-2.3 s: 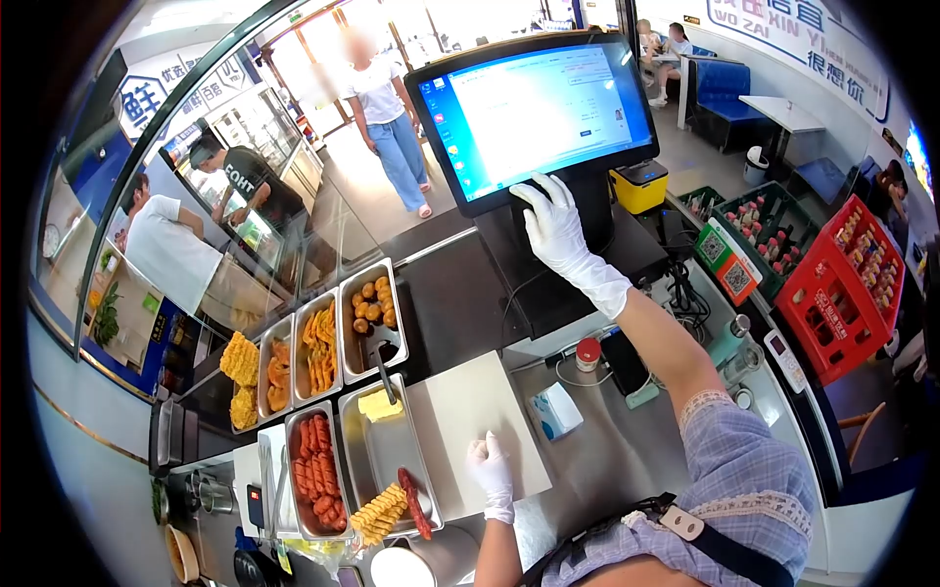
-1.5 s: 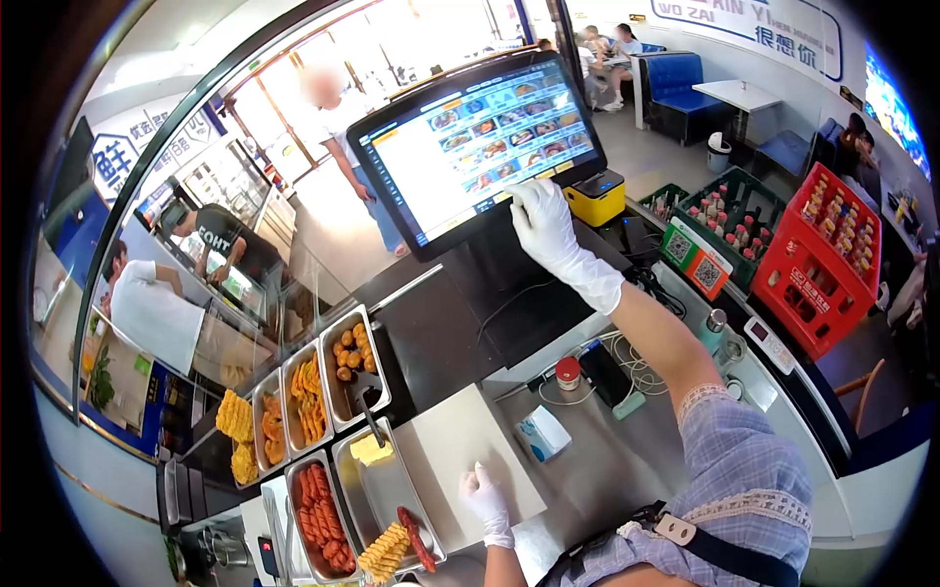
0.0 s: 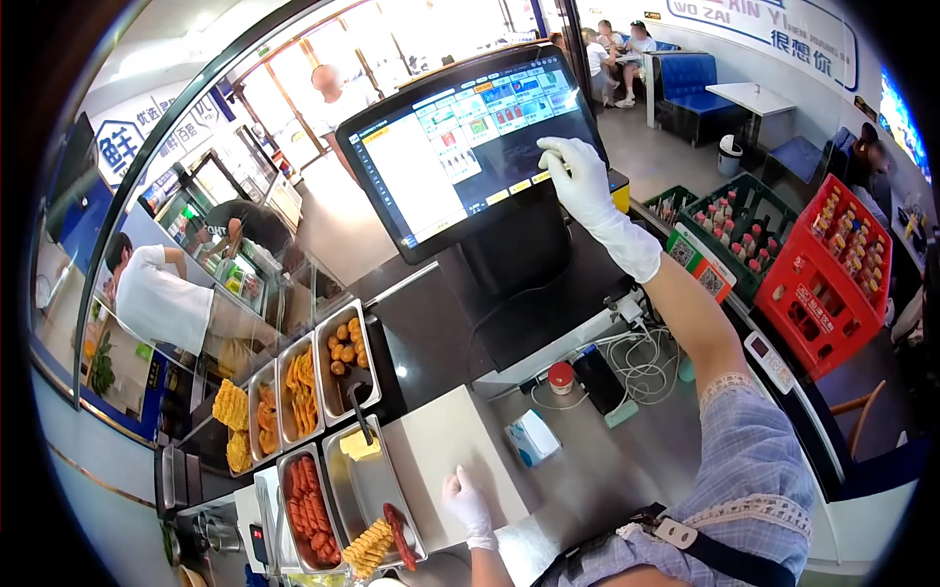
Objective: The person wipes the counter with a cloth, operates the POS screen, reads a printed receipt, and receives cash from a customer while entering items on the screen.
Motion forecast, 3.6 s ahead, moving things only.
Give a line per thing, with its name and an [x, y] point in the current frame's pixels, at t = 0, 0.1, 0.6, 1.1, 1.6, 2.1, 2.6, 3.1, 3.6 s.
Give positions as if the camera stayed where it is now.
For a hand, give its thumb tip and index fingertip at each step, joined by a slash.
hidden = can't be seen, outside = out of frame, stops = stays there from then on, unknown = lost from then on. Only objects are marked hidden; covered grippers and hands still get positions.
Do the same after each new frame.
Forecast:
left hand: [460, 469]/[475, 488] [460, 470]/[475, 489] [460, 469]/[464, 492] [459, 469]/[469, 488] [458, 470]/[467, 489] [460, 470]/[462, 488] [446, 478]/[439, 469] [448, 475]/[450, 467] [440, 484]/[436, 473]
right hand: [551, 154]/[543, 143] [550, 165]/[541, 155] [515, 188]/[501, 170] [484, 190]/[465, 159] [486, 216]/[473, 198] [505, 210]/[493, 198] [510, 159]/[500, 134] [522, 135]/[510, 111] [515, 420]/[501, 408]

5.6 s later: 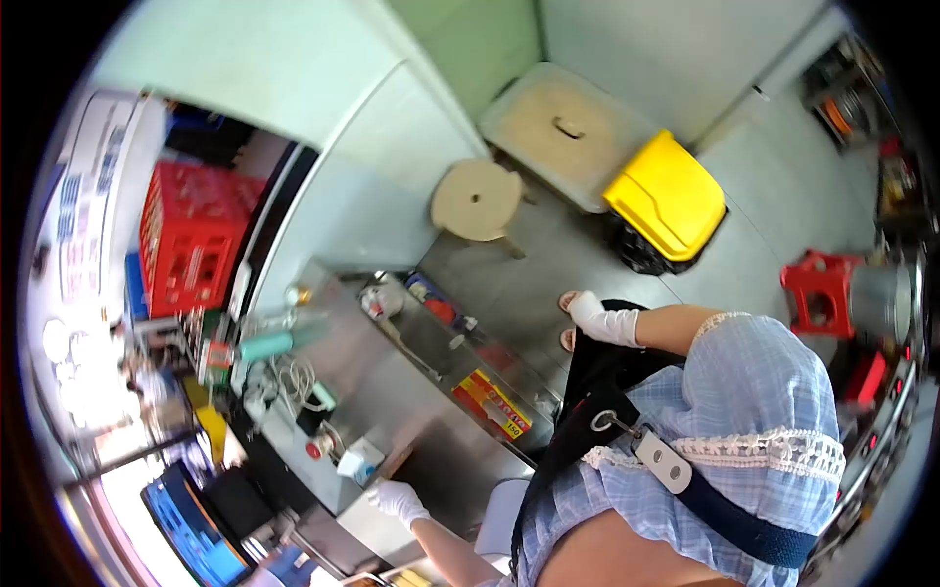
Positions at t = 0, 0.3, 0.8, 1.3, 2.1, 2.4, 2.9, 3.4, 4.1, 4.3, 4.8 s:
clear glass bottle: [273, 321] [273, 321] [273, 321] [273, 321] [273, 321] [273, 321] [273, 321] [273, 321] [271, 321] [280, 336] [293, 453]
left hand: [388, 486]/[374, 490] [386, 487]/[379, 491] [386, 472]/[381, 478] [514, 410]/[493, 415] [469, 379]/[440, 385] [439, 432]/[415, 439] [439, 482]/[431, 480] [457, 475]/[461, 475] [442, 471]/[449, 475] [433, 477]/[435, 479] [419, 494]/[418, 496]
right hand: [569, 314]/[569, 312] [709, 304]/[708, 303] [712, 291]/[720, 289] [705, 254]/[705, 256] [627, 264]/[626, 266] [567, 294]/[568, 295] [455, 345]/[460, 344] [325, 348]/[312, 330] [269, 338]/[260, 316] [280, 354]/[264, 333] [300, 465]/[273, 462]

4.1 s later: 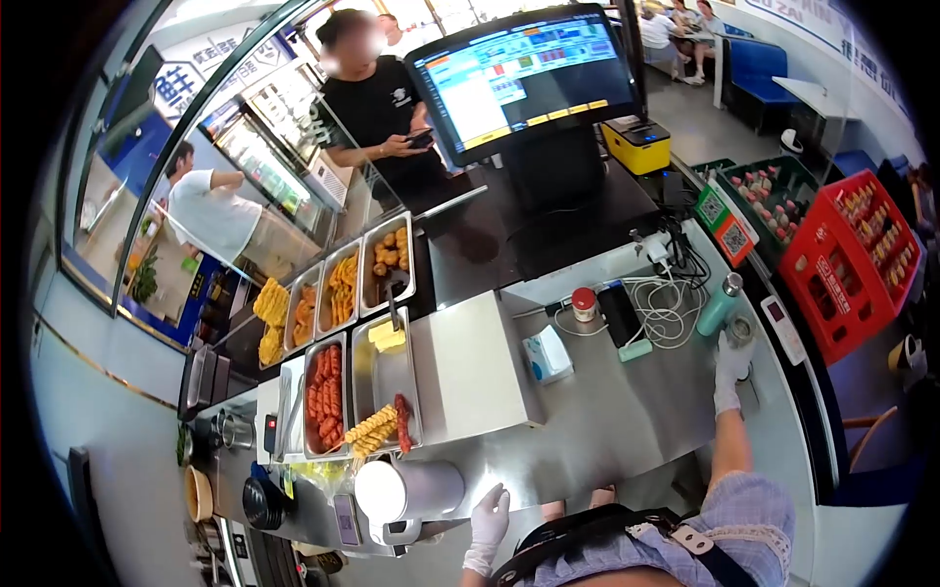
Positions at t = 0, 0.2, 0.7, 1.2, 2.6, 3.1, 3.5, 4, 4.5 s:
clear glass bottle: [736, 336] [719, 354] [602, 368] [490, 376] [466, 490] [463, 534] [458, 546] [426, 586] outside
left hand: [506, 494]/[499, 486] [505, 490]/[501, 478] [495, 475]/[491, 461] [488, 444]/[479, 430] [498, 445]/[486, 420] [493, 439]/[483, 416] [492, 440]/[484, 417] [493, 444]/[485, 422] [500, 420]/[503, 406]
right hand: [723, 331]/[748, 331] [705, 352]/[734, 341] [589, 381]/[609, 341] [484, 414]/[467, 354] [462, 522]/[384, 414] [440, 540]/[369, 501] [413, 547]/[372, 566] outside unknown

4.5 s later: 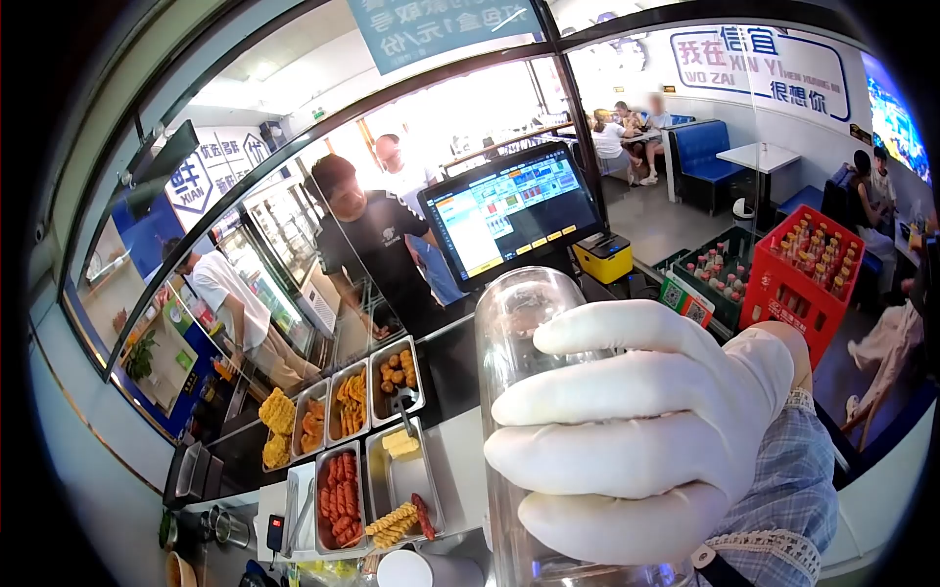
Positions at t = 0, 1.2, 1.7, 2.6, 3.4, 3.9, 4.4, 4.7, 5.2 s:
clear glass bottle: [561, 440] [623, 409] [674, 424] [685, 411] [701, 396] stops
left hand: [510, 516]/[512, 503] [514, 517]/[506, 505] [515, 517]/[506, 503] [514, 487]/[500, 473] [519, 479]/[514, 470] [520, 478]/[515, 470] [507, 471]/[507, 471] stops
right hand: [526, 485]/[523, 497] [619, 460]/[601, 398] [658, 441]/[677, 414] [669, 422]/[694, 403] [687, 405]/[708, 398] [693, 403]/[716, 396] [675, 444]/[679, 441] stops

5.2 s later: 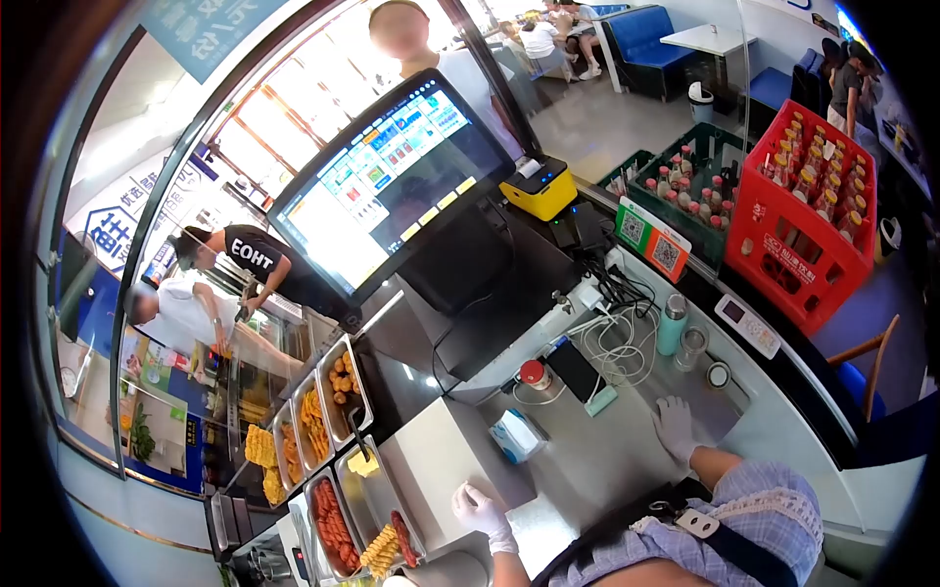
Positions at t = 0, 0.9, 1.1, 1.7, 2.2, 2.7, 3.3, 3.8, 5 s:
right hand: [654, 415]/[660, 404] [653, 414]/[658, 404] [653, 414]/[659, 404] [653, 414]/[658, 403] [655, 414]/[660, 402] [653, 415]/[658, 403] [653, 415]/[659, 402] [648, 413]/[652, 403] [527, 162]/[529, 159]

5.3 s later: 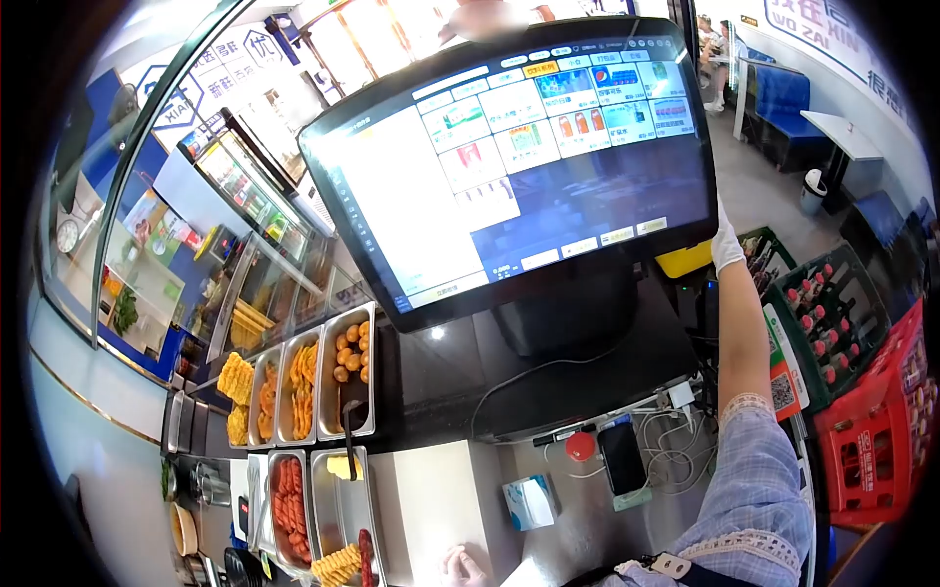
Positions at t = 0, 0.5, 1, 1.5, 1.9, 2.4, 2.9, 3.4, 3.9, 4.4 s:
white printed receipt: hidden hidden [696, 241] [505, 554] [491, 575] [475, 562] [476, 559] [469, 564] stops
left hand: [464, 552]/[463, 547] [462, 554]/[463, 548] [464, 557]/[465, 551] [512, 559]/[525, 549] [475, 562]/[479, 549] [474, 554]/[468, 540] [472, 554]/[468, 542] [470, 559]/[468, 546] stops
right hand: [698, 194]/[689, 198] [694, 183]/[687, 183] [696, 244]/[692, 239] [538, 564]/[521, 540] [541, 528]/[530, 506] [681, 109]/[671, 59] [686, 96]/[680, 53] [544, 411]/[525, 405] [531, 394]/[523, 389] [523, 398]/[519, 392]

